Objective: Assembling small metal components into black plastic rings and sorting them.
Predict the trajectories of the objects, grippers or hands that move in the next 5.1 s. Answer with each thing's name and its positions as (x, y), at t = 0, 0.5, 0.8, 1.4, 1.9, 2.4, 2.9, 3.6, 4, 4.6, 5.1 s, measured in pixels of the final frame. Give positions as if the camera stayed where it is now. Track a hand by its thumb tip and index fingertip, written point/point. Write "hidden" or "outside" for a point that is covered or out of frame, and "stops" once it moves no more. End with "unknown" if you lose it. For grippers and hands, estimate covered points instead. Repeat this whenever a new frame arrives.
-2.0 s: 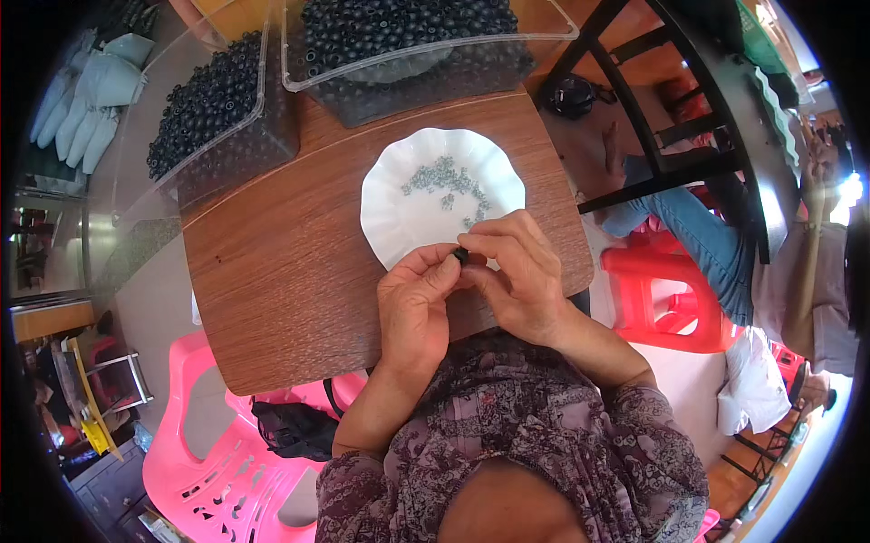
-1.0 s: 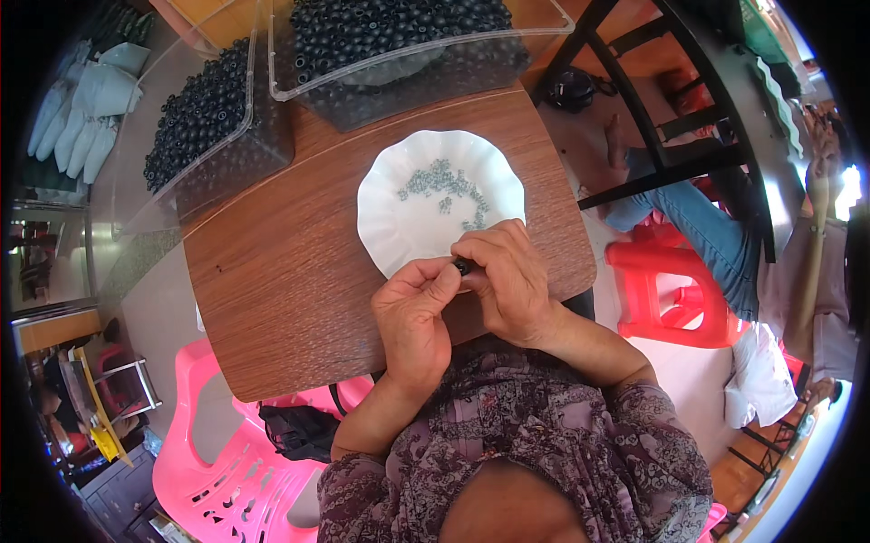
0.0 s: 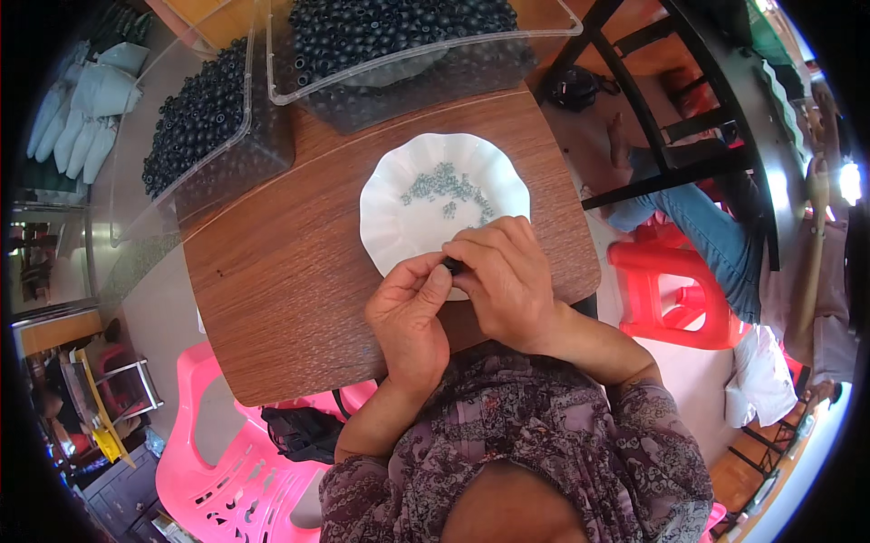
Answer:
black plastic ring bead: (453, 265) (456, 270) (452, 269) (449, 261) (456, 266) (445, 259) (444, 265) (355, 243) hidden hidden hidden
left hand: (437, 268)/(440, 254) (454, 276)/(454, 263) (452, 275)/(448, 261) (440, 261)/(441, 251) (434, 265)/(444, 258) (426, 260)/(438, 252) (422, 265)/(434, 263) (356, 251)/(349, 237) (188, 129)/(174, 113) (395, 242)/(397, 226) (376, 179)/(377, 162)
right hand: (464, 272)/(460, 242) (470, 263)/(476, 259) (465, 258)/(465, 254) (459, 277)/(455, 247) (460, 271)/(461, 247) (453, 269)/(457, 246) (445, 278)/(453, 250) (466, 252)/(463, 223) (440, 203)/(411, 196) (471, 222)/(456, 210) (459, 250)/(453, 242)

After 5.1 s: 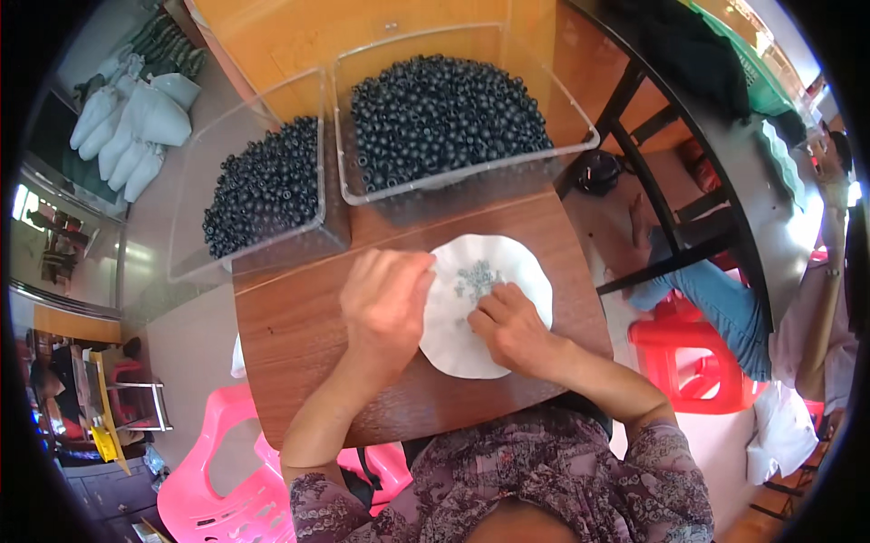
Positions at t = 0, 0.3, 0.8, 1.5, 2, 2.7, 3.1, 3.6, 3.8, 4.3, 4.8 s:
black plastic ring bead: hidden hidden hidden (428, 249) (462, 321) (480, 334) (484, 340) (476, 311) stops
small metal spring: hidden hidden hidden (500, 320) (493, 330) (487, 338) hidden hidden hidden hidden hidden
left hand: (427, 275)/(430, 263) (379, 147)/(382, 141) (385, 157)/(387, 160) (422, 247)/(425, 219) (456, 326)/(460, 306) (477, 340)/(480, 324) (481, 344)/(485, 326) (467, 316)/(478, 303) stops
right hand: (489, 334)/(485, 327) (497, 328)/(497, 319) (503, 331)/(503, 322) (509, 323)/(509, 315) (502, 333)/(502, 324) (504, 342)/(502, 341) (503, 346)/(501, 339) (504, 281)/(499, 270) (485, 159)/(479, 153) (447, 117)/(434, 119) (444, 120)/(441, 118)

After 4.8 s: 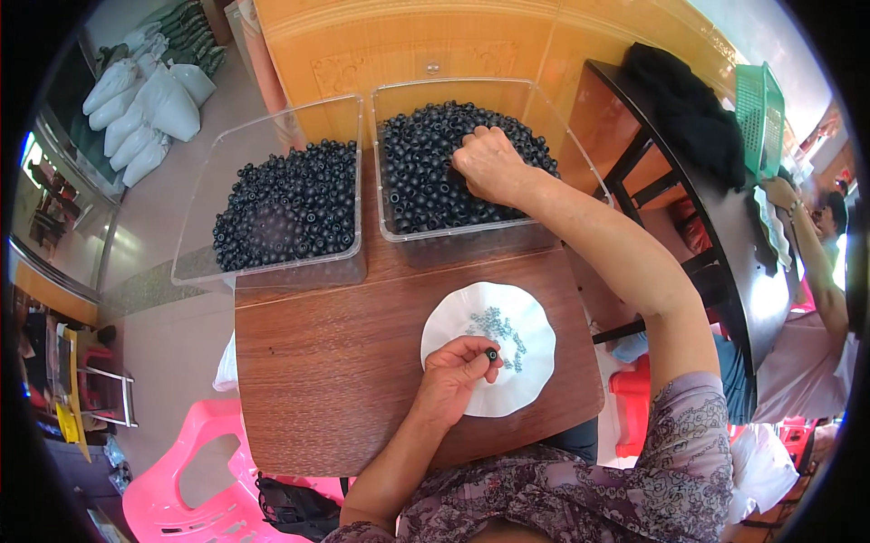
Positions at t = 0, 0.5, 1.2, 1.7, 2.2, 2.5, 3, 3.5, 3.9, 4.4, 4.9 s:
black plastic ring bead: (491, 354) (488, 354) (490, 366) (496, 381) (507, 387) (509, 388) (515, 390) (512, 386) (510, 387) (509, 386) (500, 386)
small black plastic plunger: hidden hidden (514, 359) (513, 379) (518, 387) (518, 389) hidden hidden hidden hidden hidden
left hand: (486, 358)/(493, 345) (483, 359)/(491, 346) (483, 370)/(492, 359) (490, 386)/(498, 373) (503, 392)/(507, 376) (509, 395)/(506, 377) (511, 393)/(512, 379) (501, 388)/(506, 377) (494, 387)/(504, 384) (492, 384)/(501, 383) (488, 386)/(496, 386)
right hand: (474, 169)/(471, 167) (483, 176)/(490, 172) (518, 364)/(513, 350) (519, 389)/(520, 375) (519, 399)/(526, 384) (522, 398)/(527, 384) (529, 391)/(530, 381) (522, 397)/(527, 377) (518, 394)/(525, 376) (513, 392)/(517, 376) (505, 395)/(509, 379)

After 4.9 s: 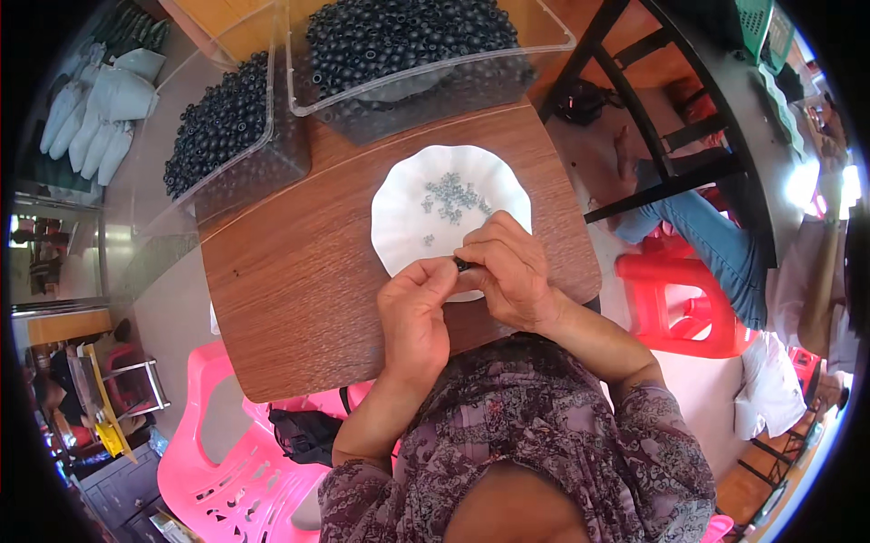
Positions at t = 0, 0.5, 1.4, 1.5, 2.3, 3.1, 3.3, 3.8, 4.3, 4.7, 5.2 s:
black plastic ring bead: (461, 263) (298, 231) hidden hidden hidden hidden hidden hidden hidden hidden hidden
tangled small metal springs: hidden hidden (431, 234) (433, 234) (441, 247) (440, 243) (437, 253) (441, 254) stops
left hand: (447, 264)/(457, 265) (303, 239)/(290, 220) (434, 241)/(428, 219) (434, 241)/(428, 219) (432, 235)/(430, 223) (433, 237)/(431, 238) (428, 237)/(429, 253) (432, 230)/(433, 264) (429, 229)/(431, 266) (428, 234)/(428, 270) (432, 245)/(439, 261)
right hand: (471, 275)/(467, 253) (465, 248)/(450, 225) (450, 242)/(449, 234) (451, 243)/(451, 234) (461, 250)/(456, 239) (457, 252)/(457, 239) (456, 257)/(453, 244) (459, 257)/(458, 242) (458, 257)/(461, 239) (463, 251)/(464, 242) (454, 258)/(456, 248)

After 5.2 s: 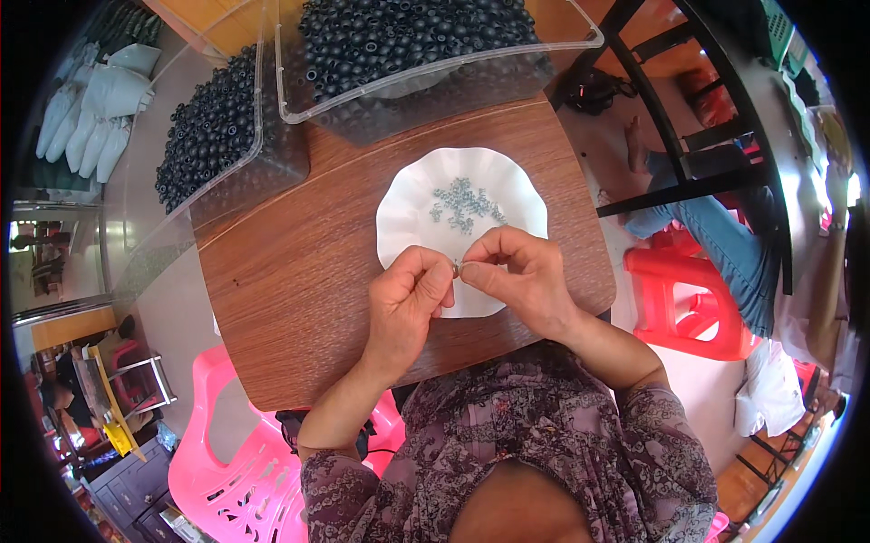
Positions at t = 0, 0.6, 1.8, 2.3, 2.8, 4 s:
left hand: (444, 263)/(451, 277) (447, 278)/(448, 266) (441, 271)/(441, 264) (431, 263)/(441, 274) (432, 261)/(439, 288) (431, 262)/(437, 296)

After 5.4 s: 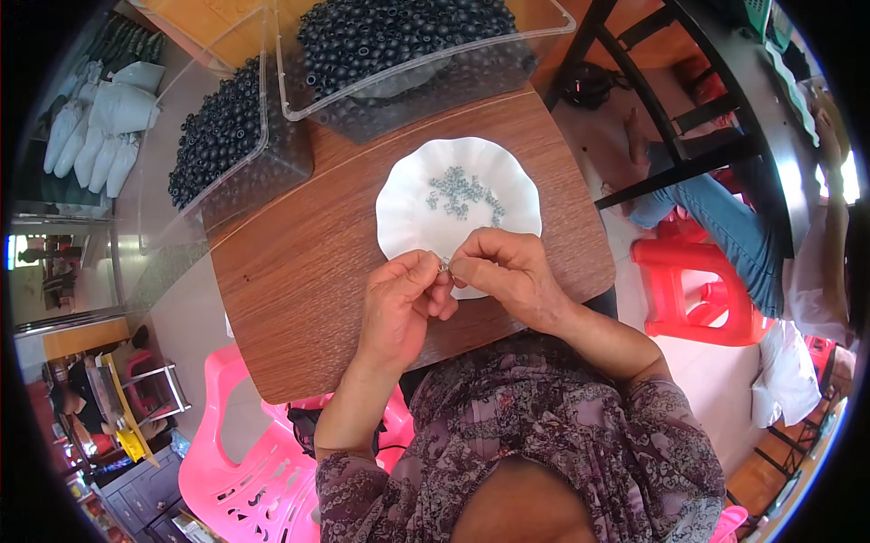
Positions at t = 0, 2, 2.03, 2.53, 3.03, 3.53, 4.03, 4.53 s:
right hand: (463, 265)/(461, 273) (448, 276)/(453, 258) (449, 275)/(453, 256) (468, 291)/(459, 275) (464, 278)/(461, 267) (469, 299)/(462, 284) (456, 271)/(455, 260) (454, 251)/(451, 263)

